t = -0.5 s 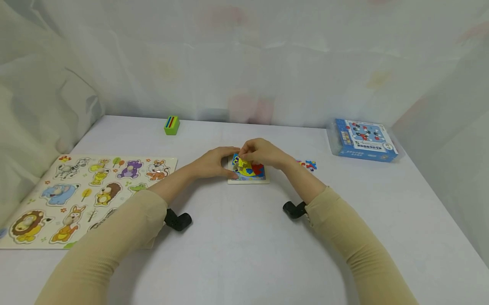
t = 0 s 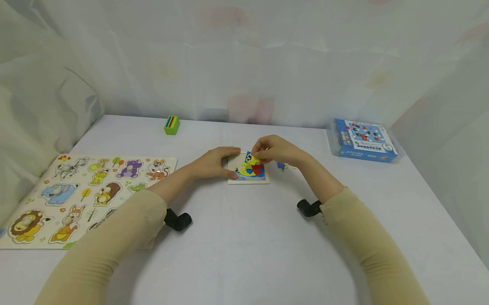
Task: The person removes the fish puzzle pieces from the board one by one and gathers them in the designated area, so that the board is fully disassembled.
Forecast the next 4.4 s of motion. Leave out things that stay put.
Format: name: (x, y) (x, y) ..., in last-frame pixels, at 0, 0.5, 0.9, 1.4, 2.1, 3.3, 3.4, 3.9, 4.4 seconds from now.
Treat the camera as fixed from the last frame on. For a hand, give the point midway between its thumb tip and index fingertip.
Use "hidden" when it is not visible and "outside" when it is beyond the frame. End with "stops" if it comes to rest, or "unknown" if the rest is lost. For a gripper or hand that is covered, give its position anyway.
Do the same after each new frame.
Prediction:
blue and yellow fish-eye puzzle piece: (251, 158) (268, 161) (276, 165) (283, 170) (285, 177) stops
right hand: (248, 156) (264, 159) (274, 163) (280, 168) (283, 174) (284, 175) (284, 174) (276, 169) (258, 164)

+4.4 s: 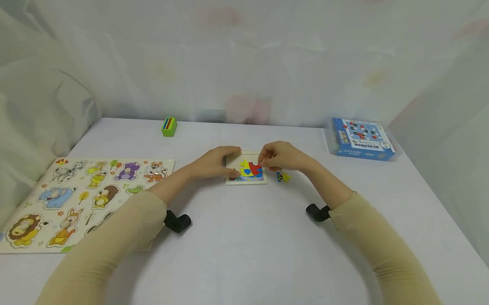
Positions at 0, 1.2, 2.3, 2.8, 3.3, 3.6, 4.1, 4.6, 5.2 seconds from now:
left hand: (235, 161) (244, 166) stops
right hand: (256, 165) (241, 167) (240, 169) (240, 169) (240, 168) (240, 168) (240, 168) (239, 166) (240, 159)

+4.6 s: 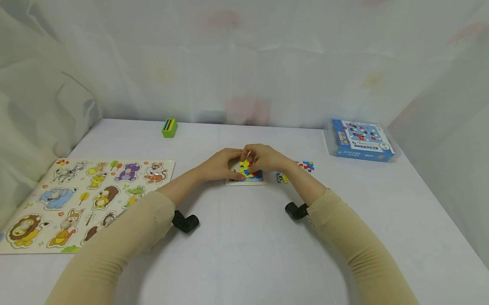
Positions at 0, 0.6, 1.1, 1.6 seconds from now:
right hand: (239, 166) (240, 160) (240, 160) (244, 154)

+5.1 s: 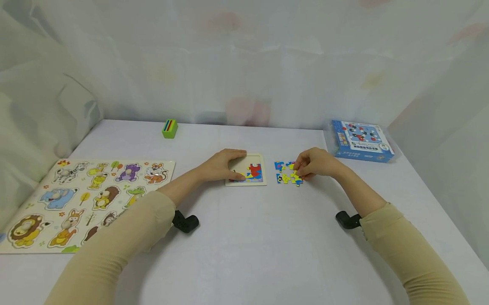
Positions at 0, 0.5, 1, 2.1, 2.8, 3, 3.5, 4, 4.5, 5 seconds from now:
right hand: (291, 173) (291, 171) (278, 166) (250, 164) (249, 168) (248, 169) (248, 169) (249, 168) (249, 164) (251, 163)

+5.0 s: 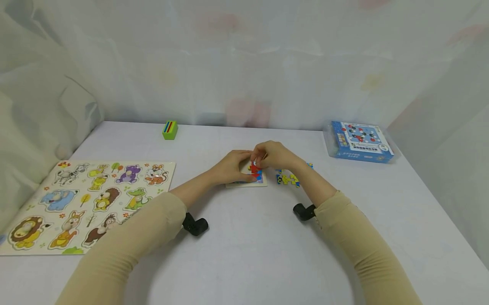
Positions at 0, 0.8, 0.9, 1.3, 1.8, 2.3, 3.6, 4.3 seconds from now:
red fish-tail puzzle piece: (255, 168) (278, 164) (281, 165) (300, 167) (312, 176) stops
thin wooden pick: hidden (288, 152) (292, 154) (310, 156) (322, 164) hidden hidden hidden
right hand: (251, 164) (271, 160) (275, 162) (293, 164) (305, 173) (306, 177) (301, 174) (275, 170)

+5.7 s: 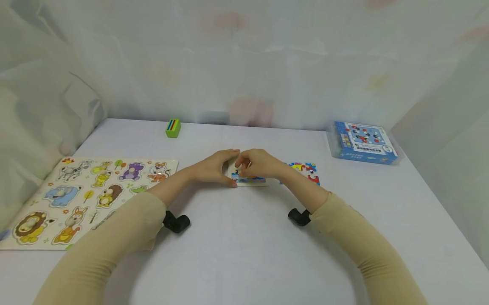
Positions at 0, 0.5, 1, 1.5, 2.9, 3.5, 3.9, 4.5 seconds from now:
light blue corner puzzle piece: (237, 178) (236, 177) (236, 176) (236, 176) (236, 175) (237, 173) (245, 169) (263, 167)
thin wooden pick: hidden hidden hidden (243, 165) (242, 162) (242, 160) (249, 157) hidden
right hand: (233, 172) (233, 176) (234, 177) (234, 177) (233, 171) (234, 168) (241, 163) (259, 163)

